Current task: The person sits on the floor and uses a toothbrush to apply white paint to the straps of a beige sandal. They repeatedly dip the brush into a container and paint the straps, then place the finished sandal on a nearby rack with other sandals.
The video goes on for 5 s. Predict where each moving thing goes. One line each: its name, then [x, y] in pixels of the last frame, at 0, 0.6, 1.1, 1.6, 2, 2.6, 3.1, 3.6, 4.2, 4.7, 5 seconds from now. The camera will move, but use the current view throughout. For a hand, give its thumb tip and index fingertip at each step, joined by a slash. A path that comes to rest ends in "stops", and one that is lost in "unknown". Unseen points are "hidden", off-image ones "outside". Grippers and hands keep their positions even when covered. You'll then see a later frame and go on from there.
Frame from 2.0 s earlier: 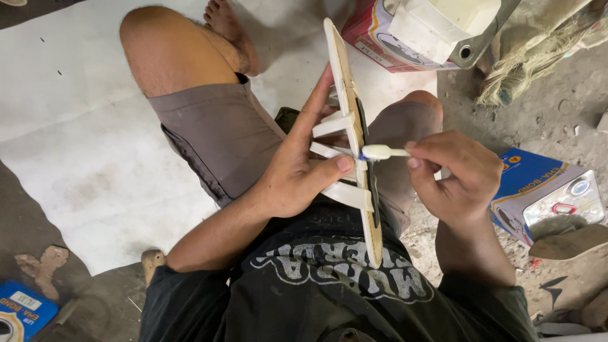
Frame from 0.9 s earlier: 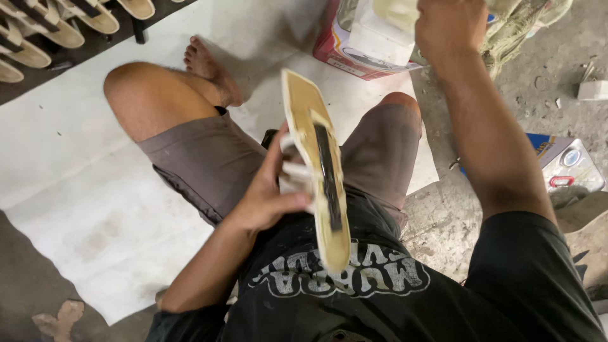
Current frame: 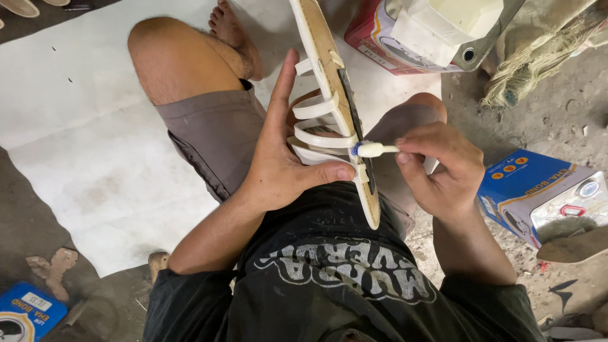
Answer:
white and blue toothbrush: [391, 149] [400, 174] [399, 172] [420, 191] [441, 162] [482, 5] [453, 93] [386, 151] [394, 154] [423, 101] [417, 112]
beige sandal with white straps: [337, 109] [332, 110] [325, 102] [328, 95] [376, 102] [346, 110] [344, 88] [358, 91] [364, 107] [383, 145] [374, 152]
left hand: [351, 177]/[289, 64] [347, 164]/[277, 56] [343, 160]/[271, 63] [330, 134]/[276, 58] [367, 151]/[356, 76] [356, 135]/[327, 77] [340, 130]/[324, 120] [350, 144]/[348, 138] [359, 140]/[345, 93] [367, 160]/[381, 86] [364, 152]/[374, 69]
right hand: [402, 147]/[406, 142] [410, 167]/[412, 163] [410, 166]/[415, 160] [412, 193]/[425, 175] [410, 133]/[432, 130] [486, 17]/[485, 8] [461, 104]/[461, 89] [388, 157]/[392, 143] [395, 158]/[401, 148] [422, 112]/[431, 95] [419, 119]/[426, 105]

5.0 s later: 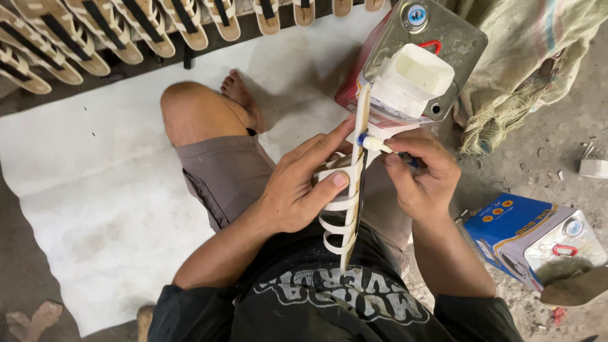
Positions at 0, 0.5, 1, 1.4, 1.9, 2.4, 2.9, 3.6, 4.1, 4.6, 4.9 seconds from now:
white and blue toothbrush: [388, 149] [383, 176] [378, 171] [420, 182] [434, 80] [383, 169] [371, 185] [373, 202] [371, 198] [373, 201] [376, 211]
beige sandal with white straps: [353, 176] [344, 170] [343, 171] [346, 172] [328, 172] [332, 165] [334, 168] [332, 166] [335, 168] [333, 163] [330, 164]
left hand: [345, 175]/[349, 116] [337, 161]/[337, 106] [335, 159]/[338, 104] [322, 147]/[328, 108] [305, 153]/[314, 128] [321, 171]/[307, 117] [327, 177]/[313, 121] [326, 174]/[308, 122] [327, 171]/[314, 121] [325, 172]/[309, 122] [322, 170]/[306, 120]
right hand: [390, 155]/[393, 144] [388, 170]/[389, 164] [382, 169]/[385, 163] [414, 177]/[413, 166] [446, 79]/[443, 74] [388, 171]/[388, 161] [377, 184]/[375, 177] [380, 199]/[378, 192] [377, 195]/[377, 189] [378, 198]/[380, 189] [379, 207]/[380, 199]

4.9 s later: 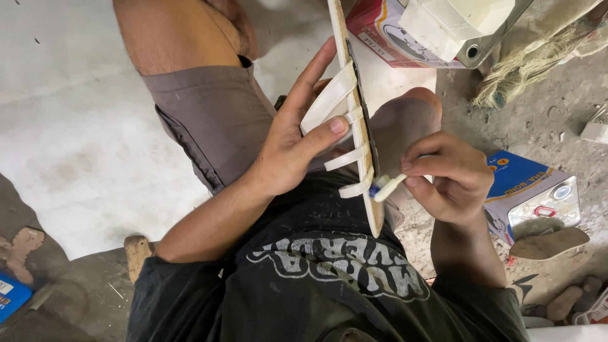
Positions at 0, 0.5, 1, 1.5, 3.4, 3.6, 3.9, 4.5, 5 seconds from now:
white and blue toothbrush: [399, 179] [443, 71] outside outside [335, 11] [327, 24] [321, 7] [444, 148] [408, 146]
beige sandal with white straps: [354, 119] [338, 101] [340, 107] [172, 56] hidden hidden hidden hidden hidden
beige sandal with white straps: hidden hidden hidden hidden hidden hidden outside [377, 102] [357, 129]
left hand: [344, 126]/[328, 52] [333, 159]/[329, 56] [286, 154]/[232, 52] [167, 104]/[7, 60] outside outside [201, 64]/[215, 72] [331, 96]/[353, 51] [348, 140]/[344, 74]
right hand: [403, 174]/[407, 165] [436, 105]/[413, 98] [454, 26]/[424, 6] [173, 12]/outside [313, 30]/[325, 29] [301, 46]/[314, 42] [286, 52]/[307, 37] [390, 170]/[425, 156] [379, 179]/[395, 146]

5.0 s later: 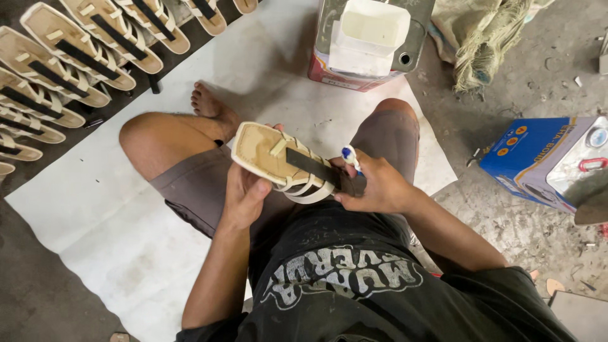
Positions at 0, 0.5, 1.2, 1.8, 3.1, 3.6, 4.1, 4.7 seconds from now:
white and blue toothbrush: [354, 163] [406, 32] [416, 86] [342, 146] [345, 170] [343, 167] [350, 116] [345, 145]
beige sandal with white straps: [295, 166] [294, 162] [287, 136] [296, 132] [306, 162] [297, 159] [317, 183] [305, 186]
left hand: [268, 182]/[267, 130] [283, 180]/[267, 131] [315, 180]/[271, 145] [326, 184]/[301, 166] [328, 201]/[295, 155] [314, 201]/[279, 129] [299, 194]/[305, 123] [286, 180]/[292, 114]
right hand: [340, 199]/[344, 167] [413, 40]/[415, 30] [405, 91]/[401, 81] [353, 150]/[350, 144] [351, 168]/[351, 162] [349, 165]/[351, 157] [360, 121]/[361, 112] [350, 145]/[352, 139]

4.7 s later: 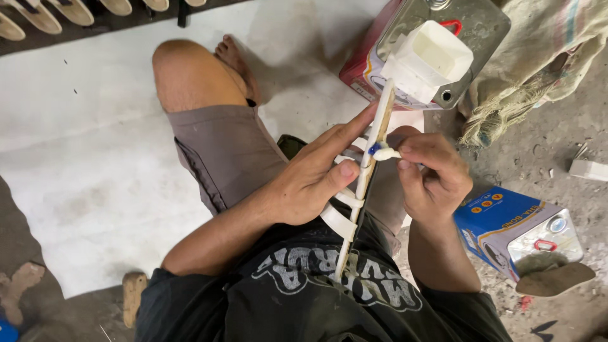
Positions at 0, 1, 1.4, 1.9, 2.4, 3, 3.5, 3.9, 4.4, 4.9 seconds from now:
white and blue toothbrush: [396, 154] [395, 169] [377, 172] [453, 52] [442, 122] [388, 165] [391, 180] [395, 169] [370, 174] [449, 56]
beige sandal with white straps: [363, 181] [354, 180] [334, 182] [333, 185] [341, 162] [355, 166] [346, 152] [357, 170] [333, 147] [356, 209]
left hand: [355, 169]/[367, 106] [337, 159]/[357, 105] [308, 151]/[338, 114] [317, 167]/[330, 123] [333, 162]/[325, 100] [348, 176]/[340, 106] [345, 167]/[324, 99] [348, 185]/[336, 115] [320, 152]/[312, 90] [322, 249]/[340, 154]
right hand: [400, 156]/[407, 150] [408, 162]/[410, 159] [390, 165]/[389, 156] [460, 58]/[456, 51] [440, 126]/[439, 118] [393, 165]/[396, 160] [399, 176]/[401, 172] [402, 164]/[404, 157] [383, 171]/[381, 163] [457, 63]/[454, 57]

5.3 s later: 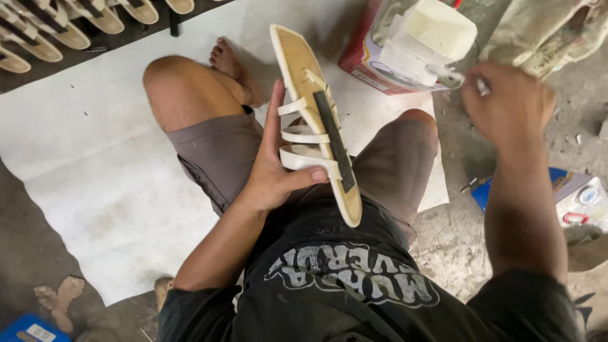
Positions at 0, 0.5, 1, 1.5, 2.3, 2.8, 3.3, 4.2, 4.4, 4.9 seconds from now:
white and blue toothbrush: [465, 80] [380, 157] [383, 181] [388, 178] [401, 203] [431, 168] [442, 28] [377, 153] [377, 167] [381, 168]
beige sandal with white straps: [317, 125] [331, 123] [319, 120] [319, 117] [306, 111] [351, 122] [329, 128] [343, 111] [339, 110] [343, 125]
left hand: [327, 177]/[281, 87] [344, 184]/[286, 86] [336, 173]/[266, 85] [338, 175]/[262, 88] [319, 148]/[259, 85] [355, 152]/[346, 101] [344, 146]/[315, 101] [344, 157]/[340, 154] [342, 147]/[337, 141] [348, 154]/[336, 113]
right hand: [468, 82]/[466, 76] [389, 158]/[391, 152] [391, 177]/[394, 173] [396, 175]/[398, 169] [392, 203]/[400, 186] [394, 148]/[409, 141] [454, 39]/[452, 32] [382, 160]/[381, 149] [380, 172]/[381, 161] [386, 172]/[389, 165]

